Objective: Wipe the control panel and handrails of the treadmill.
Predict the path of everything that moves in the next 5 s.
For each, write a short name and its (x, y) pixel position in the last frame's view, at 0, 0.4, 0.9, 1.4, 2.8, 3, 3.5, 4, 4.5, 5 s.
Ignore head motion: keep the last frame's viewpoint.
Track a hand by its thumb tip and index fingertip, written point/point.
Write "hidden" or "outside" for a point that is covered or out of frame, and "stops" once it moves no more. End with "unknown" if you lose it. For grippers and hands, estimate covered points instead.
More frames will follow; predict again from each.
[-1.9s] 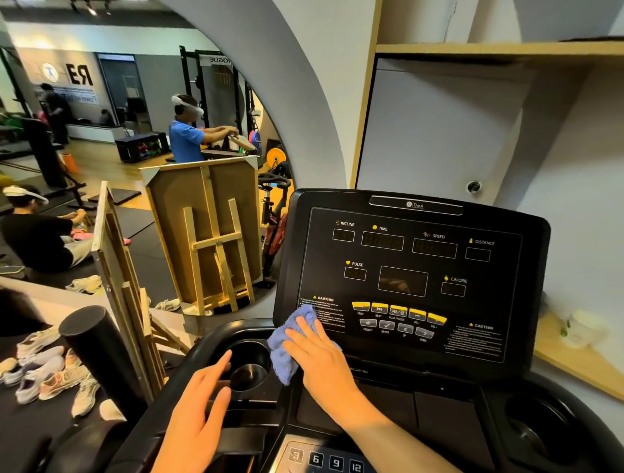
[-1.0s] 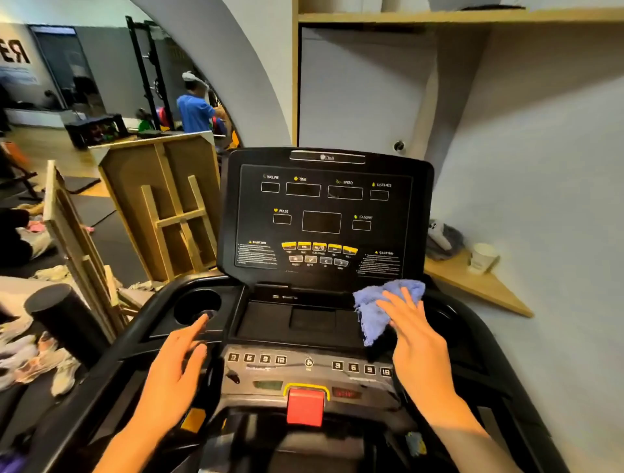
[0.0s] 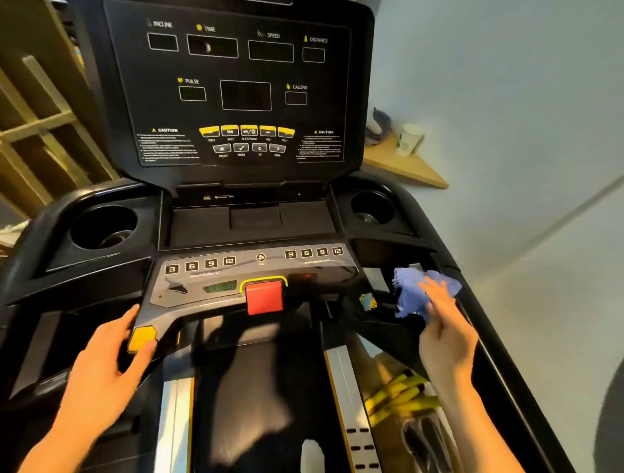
blue cleaning cloth: (421, 291) (366, 291) (341, 268) (330, 256) (167, 282) (151, 299) (150, 320) (215, 296) (303, 283) (351, 289)
left hand: (156, 343)/(144, 302) (170, 351)/(142, 337) (166, 348)/(142, 333) (167, 345)/(142, 330) (165, 346)/(142, 343) (156, 347)/(140, 358) (156, 348)/(146, 356) (165, 350)/(139, 330) stops
right hand: (410, 306)/(428, 287) (376, 308)/(367, 284) (344, 301)/(339, 263) (320, 282)/(320, 243) (160, 297)/(153, 271) (142, 321)/(131, 293) (162, 342)/(137, 325) (245, 314)/(206, 300) (335, 305)/(299, 279) (371, 319)/(348, 284)

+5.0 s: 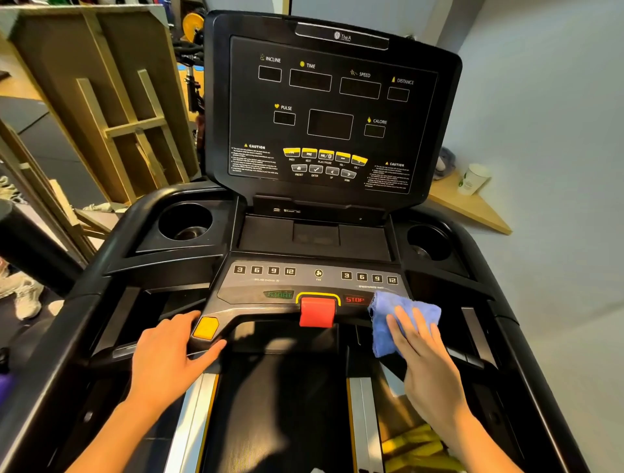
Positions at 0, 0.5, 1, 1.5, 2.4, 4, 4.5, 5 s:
blue cleaning cloth: (402, 321) (395, 308) (386, 271) (345, 264) (217, 300) (401, 323) (395, 299) (388, 274)
left hand: (223, 342)/(202, 320) (223, 341)/(201, 320) (224, 340)/(204, 320) (225, 340)/(205, 319) (205, 340)/(197, 345) (225, 341)/(204, 323) stops
right hand: (419, 356)/(399, 315) (389, 325)/(397, 304) (381, 280)/(395, 251) (318, 264)/(332, 241) (188, 332)/(189, 297) (420, 353)/(396, 315) unknown

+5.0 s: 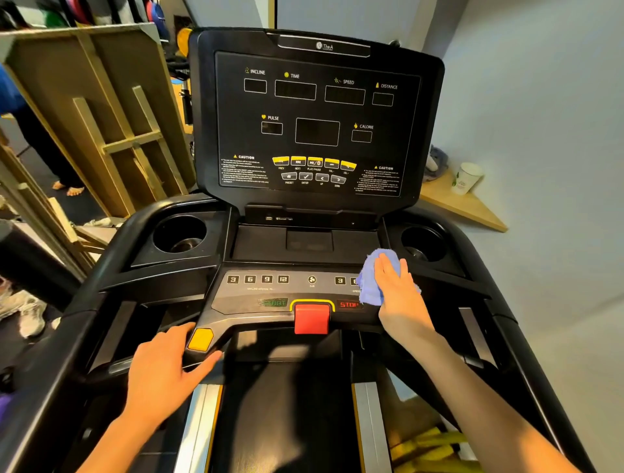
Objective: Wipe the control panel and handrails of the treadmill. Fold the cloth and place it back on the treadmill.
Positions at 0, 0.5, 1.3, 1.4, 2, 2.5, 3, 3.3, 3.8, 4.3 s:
blue cleaning cloth: (382, 278) (326, 281) (264, 291) (264, 291) (268, 290) (300, 258) (311, 232) (310, 236) stops
left hand: (219, 351)/(199, 332) (220, 352)/(199, 332) (219, 279)/(215, 267) (239, 257)/(238, 246) (264, 258)/(255, 257) (272, 235)/(266, 229) (283, 214)/(281, 211) (285, 220)/(274, 213) (291, 249)/(275, 255) (283, 252)/(271, 254)
right hand: (389, 301)/(383, 256) (316, 312)/(315, 299) (299, 263)/(294, 254) (308, 260)/(306, 253) (303, 276)/(304, 275) (330, 239)/(329, 237) (341, 221)/(344, 213) (338, 227)/(351, 225) (331, 251)/(344, 246) (337, 254)/(345, 249)

